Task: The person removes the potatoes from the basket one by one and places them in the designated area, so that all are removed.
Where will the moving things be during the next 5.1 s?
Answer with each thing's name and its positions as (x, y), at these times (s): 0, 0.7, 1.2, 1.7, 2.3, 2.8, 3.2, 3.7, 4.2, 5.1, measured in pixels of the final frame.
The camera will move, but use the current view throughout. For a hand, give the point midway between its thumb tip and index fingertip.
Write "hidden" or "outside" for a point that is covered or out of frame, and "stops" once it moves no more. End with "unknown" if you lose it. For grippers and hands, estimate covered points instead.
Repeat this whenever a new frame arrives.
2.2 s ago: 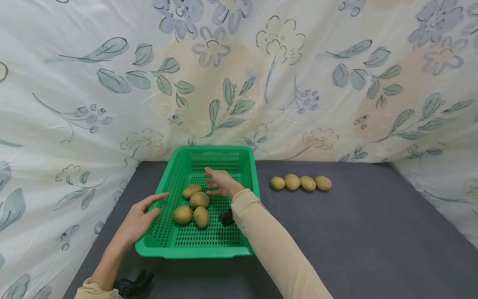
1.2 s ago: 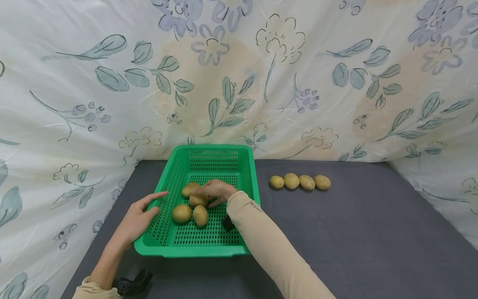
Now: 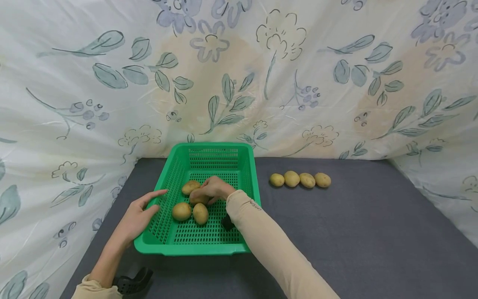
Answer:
round yellow-brown potato: (199, 197) (198, 191) (197, 181) (201, 172) (223, 158) (236, 153) (249, 153) (263, 158) (276, 166) (282, 187)
right hand: (196, 195) (195, 188) (195, 177) (200, 167) (223, 152) (237, 146) (249, 145) (266, 151) (279, 161) (285, 184)

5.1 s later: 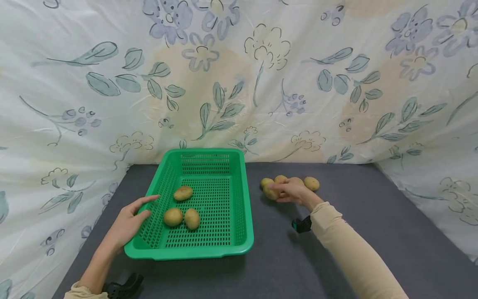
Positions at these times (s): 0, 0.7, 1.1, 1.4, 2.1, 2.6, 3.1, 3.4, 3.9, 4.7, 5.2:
right hand: (274, 187) (269, 192) (268, 194) (269, 195) (271, 193) (277, 185) (282, 175) (281, 170) (277, 163) (261, 143) (245, 145)

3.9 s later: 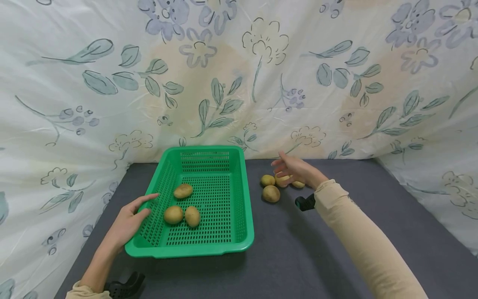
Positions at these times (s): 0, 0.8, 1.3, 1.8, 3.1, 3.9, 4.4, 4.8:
right hand: (277, 159) (261, 139) (245, 141) (231, 147) (197, 164) (179, 176) (177, 180) (179, 181)

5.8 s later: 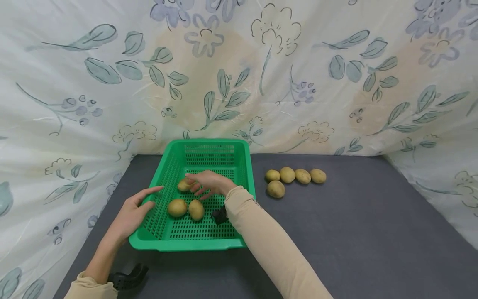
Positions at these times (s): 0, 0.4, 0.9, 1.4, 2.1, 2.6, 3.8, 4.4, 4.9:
oval yellow-brown potato: (196, 210) (196, 210) (196, 211) (197, 211) (197, 211) (195, 208) (198, 179) (218, 163) (235, 159)
right hand: (186, 180) (187, 192) (188, 204) (190, 211) (191, 211) (189, 207) (194, 175) (217, 157) (234, 153)

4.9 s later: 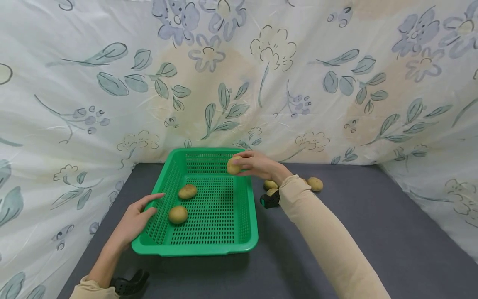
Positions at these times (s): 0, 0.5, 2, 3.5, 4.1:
oval yellow-brown potato: (235, 166) (255, 165) (291, 179) (291, 200) (290, 199)
right hand: (234, 160) (256, 159) (294, 172) (291, 194) (293, 193)

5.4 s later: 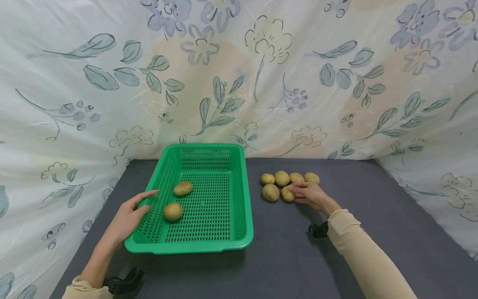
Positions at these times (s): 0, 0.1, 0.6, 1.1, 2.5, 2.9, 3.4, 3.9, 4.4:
right hand: (292, 187) (292, 187) (290, 187) (292, 186) (296, 183) (299, 175) (294, 162) (283, 154) (265, 146)

